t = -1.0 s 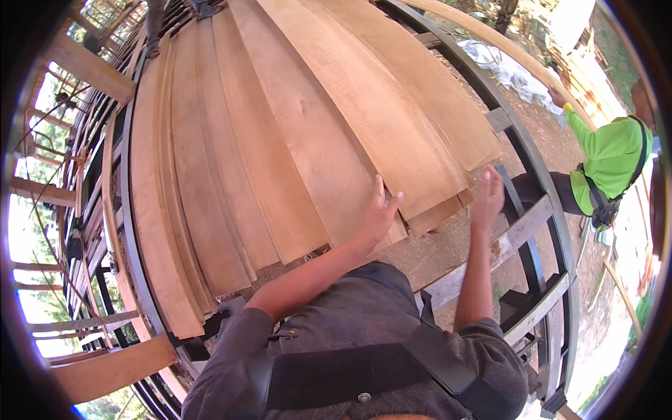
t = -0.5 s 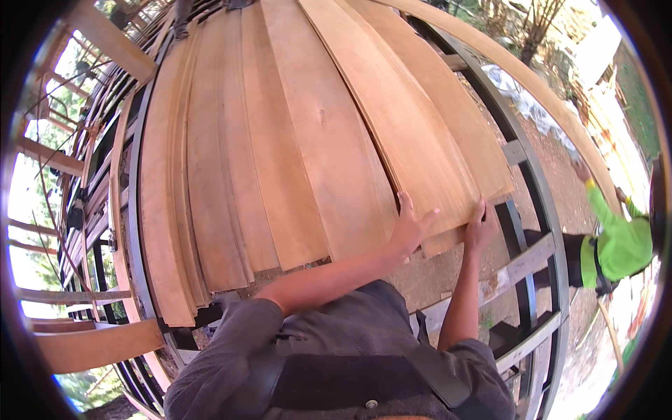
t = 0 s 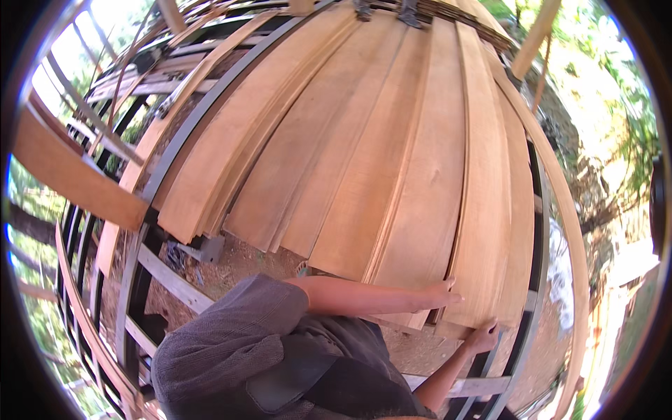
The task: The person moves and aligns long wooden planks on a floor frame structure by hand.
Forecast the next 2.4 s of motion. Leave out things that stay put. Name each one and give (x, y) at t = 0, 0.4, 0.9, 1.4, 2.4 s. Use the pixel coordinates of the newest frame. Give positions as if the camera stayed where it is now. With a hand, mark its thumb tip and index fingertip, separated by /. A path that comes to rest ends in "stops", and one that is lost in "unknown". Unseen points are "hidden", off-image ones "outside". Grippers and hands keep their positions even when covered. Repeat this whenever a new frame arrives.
long pale wooden plank: (484, 173) (483, 156) stops
left hand: (463, 300)/(450, 276) (301, 244)/(304, 245) (255, 256)/(262, 261) (254, 246)/(266, 252) (253, 235)/(267, 247)
right hand: (497, 320)/(497, 320) (482, 299)/(491, 293) (392, 231)/(392, 221) (363, 248)/(359, 260) (348, 272)/(359, 278)

